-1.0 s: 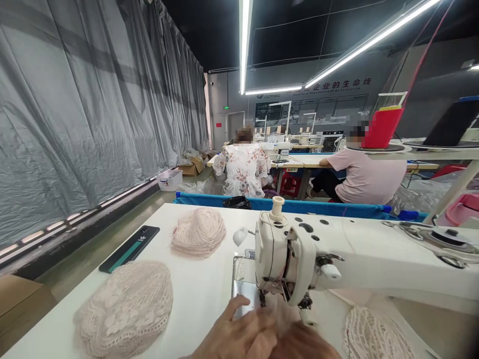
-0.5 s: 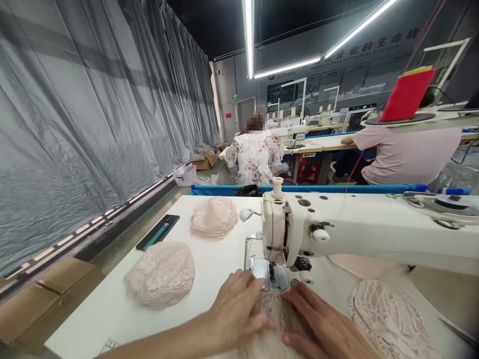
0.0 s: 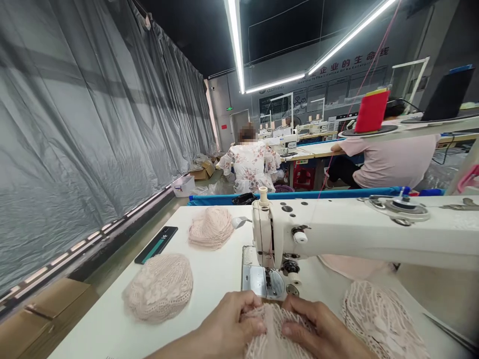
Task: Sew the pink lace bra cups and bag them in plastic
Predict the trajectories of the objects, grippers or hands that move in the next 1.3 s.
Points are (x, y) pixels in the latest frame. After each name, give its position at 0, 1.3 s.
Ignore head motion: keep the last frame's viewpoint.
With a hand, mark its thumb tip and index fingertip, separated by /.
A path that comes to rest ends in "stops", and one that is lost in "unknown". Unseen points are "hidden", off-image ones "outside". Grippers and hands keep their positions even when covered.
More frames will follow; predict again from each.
pink lace bra cup: (272, 333) (275, 303)
left hand: (264, 328)/(259, 323) (268, 294)/(269, 291)
right hand: (283, 318)/(297, 337) (285, 295)/(281, 292)

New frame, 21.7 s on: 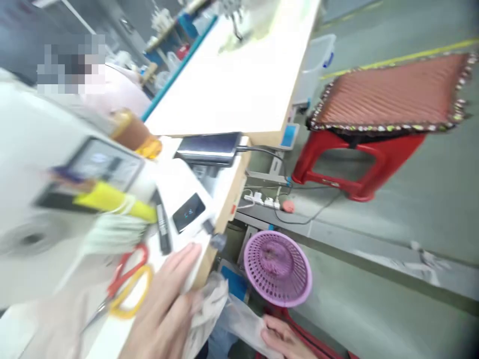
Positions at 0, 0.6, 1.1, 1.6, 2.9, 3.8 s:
right hand: (257, 328)/(255, 338) outside unknown

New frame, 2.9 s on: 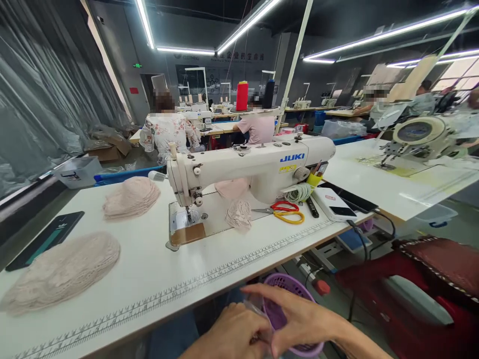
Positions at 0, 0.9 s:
translucent plastic bag: (259, 324) (282, 329)
left hand: (268, 350)/outside (259, 344)/(263, 343)
right hand: outside/(245, 292) (278, 309)/(285, 312)

